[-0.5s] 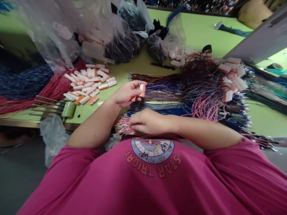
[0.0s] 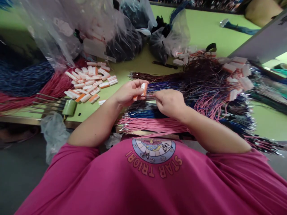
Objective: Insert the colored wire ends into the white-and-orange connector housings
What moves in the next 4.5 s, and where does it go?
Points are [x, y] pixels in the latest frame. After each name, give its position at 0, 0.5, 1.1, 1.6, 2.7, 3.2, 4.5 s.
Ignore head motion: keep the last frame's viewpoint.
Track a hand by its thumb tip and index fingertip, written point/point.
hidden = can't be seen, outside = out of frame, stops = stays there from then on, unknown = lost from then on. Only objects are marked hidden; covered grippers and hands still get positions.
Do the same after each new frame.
white-and-orange connector housing: [144, 90] [146, 91] [145, 89] [148, 90] hidden [235, 70] [235, 70]
pink wire: [195, 107] [197, 106] [198, 104] [203, 102] [204, 110] hidden hidden
brown wires: hidden hidden hidden hidden hidden [178, 76] [189, 81]
left hand: [148, 92]/[148, 83] [151, 95]/[149, 88] [149, 94]/[148, 86] [150, 94]/[149, 84] [143, 99]/[145, 85] [149, 96]/[147, 88] [152, 94]/[147, 87]
right hand: [156, 98]/[154, 99] [153, 99]/[152, 101] [151, 96]/[151, 100] [157, 92]/[155, 95] [242, 66]/[254, 67] [162, 71]/[158, 72] [155, 86]/[152, 89]

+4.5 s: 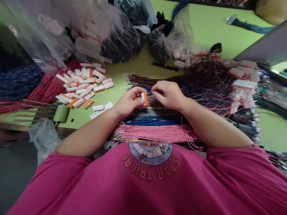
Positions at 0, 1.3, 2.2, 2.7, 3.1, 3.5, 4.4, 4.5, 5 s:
white-and-orange connector housing: [144, 99] [145, 101] [146, 100] [146, 100] [145, 98] [135, 85] [135, 86] [136, 88] [143, 97]
brown wires: [191, 88] [191, 91] [191, 92] [192, 92] [191, 91] [174, 85] [172, 84] [172, 84] hidden
dark blue wire: hidden hidden hidden hidden hidden [174, 91] [179, 88] [176, 90] [189, 97]
left hand: [148, 102]/[145, 93] [149, 103]/[148, 96] [151, 103]/[148, 96] [150, 103]/[148, 95] [149, 101]/[148, 93] [139, 86]/[135, 79] [138, 88]/[136, 80] [140, 90]/[137, 81] [146, 102]/[145, 91]
right hand: [153, 92]/[150, 95] [152, 98]/[151, 99] [149, 95]/[148, 98] [149, 95]/[148, 98] [150, 94]/[149, 96] [169, 86]/[167, 88] [179, 87]/[178, 88] [173, 91]/[170, 92] [154, 96]/[147, 95]

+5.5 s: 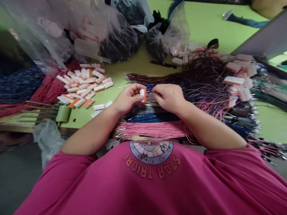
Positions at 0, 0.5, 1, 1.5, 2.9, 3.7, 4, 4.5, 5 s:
white-and-orange connector housing: [143, 96] [144, 96] [140, 91] [134, 85] [144, 95] [144, 97] [145, 97] [140, 92] [137, 88]
dark blue wire: [188, 94] [188, 94] [186, 92] [177, 87] hidden hidden hidden hidden hidden
tan wire: hidden hidden hidden [171, 99] [191, 98] [192, 97] [192, 98] [189, 95] [178, 91]
left hand: [146, 98]/[145, 90] [148, 101]/[147, 92] [142, 94]/[141, 85] [135, 86]/[135, 78] [147, 100]/[146, 89] [149, 101]/[147, 92] [149, 101]/[147, 92] [143, 94]/[141, 86] [139, 90]/[138, 81]
right hand: [154, 93]/[152, 94] [151, 95]/[149, 99] [153, 88]/[148, 89] [154, 93]/[154, 96] [154, 95]/[149, 97] [153, 97]/[153, 103] [150, 96]/[150, 102] [153, 94]/[152, 95] [156, 107]/[156, 108]

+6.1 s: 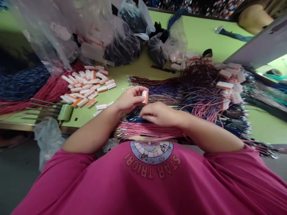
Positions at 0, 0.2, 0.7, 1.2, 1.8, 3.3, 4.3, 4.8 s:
gray wire: [175, 112] [188, 100] [187, 102] [187, 102] [189, 100] hidden hidden hidden
pink wire: hidden hidden hidden hidden hidden [183, 114] [196, 108] [196, 108]
left hand: [148, 100]/[147, 90] [148, 100]/[147, 91] [149, 100]/[147, 92] [150, 101]/[148, 97] [148, 99]/[145, 90] [147, 101]/[146, 91] [149, 102]/[147, 92] [151, 105]/[147, 94]
right hand: [143, 116]/[141, 120] [155, 98]/[151, 99] [155, 98]/[155, 103] [152, 102]/[150, 104] [158, 99]/[154, 100] [145, 127]/[142, 131] [154, 102]/[153, 107] [156, 102]/[153, 107]

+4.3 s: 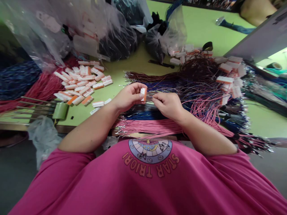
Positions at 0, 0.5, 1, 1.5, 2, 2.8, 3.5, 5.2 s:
pink wire: hidden hidden hidden hidden [171, 127] [194, 109] [194, 108] [197, 111]
left hand: [147, 98]/[145, 88] [149, 101]/[145, 90] [148, 99]/[145, 90] [146, 97]/[144, 88] [143, 94]/[143, 85] [146, 96]/[145, 87] [149, 98]/[145, 90] [109, 82]/[110, 74]
right hand: [153, 98]/[152, 103] [154, 98]/[152, 103] [151, 98]/[150, 104] [150, 98]/[148, 100] [155, 123]/[157, 127] [155, 101]/[149, 101] [151, 102]/[152, 107] [241, 75]/[250, 67]

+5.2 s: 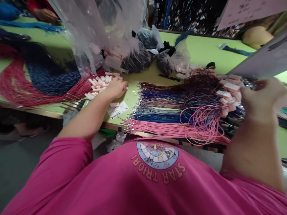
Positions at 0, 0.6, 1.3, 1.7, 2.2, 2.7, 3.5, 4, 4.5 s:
white-and-orange connector housing: hidden [119, 80] [150, 89] [149, 95] [152, 97] stops
white-and-orange connector housing: hidden hidden [144, 89] [144, 94] [146, 96] stops
brown wires: hidden [175, 90] [182, 76] [186, 91] [187, 92] stops
left hand: [125, 89]/[126, 83] [121, 84]/[123, 79] [151, 93]/[154, 88] [154, 97]/[152, 88] [155, 100]/[154, 93] [156, 99]/[153, 94] stops
right hand: [240, 90]/[247, 84] [165, 87]/[162, 87] [169, 75]/[172, 72] [158, 97]/[156, 100] [158, 99]/[154, 102] [159, 96]/[159, 99] [156, 100]/[156, 103] [156, 98]/[154, 100] [157, 97]/[154, 99]

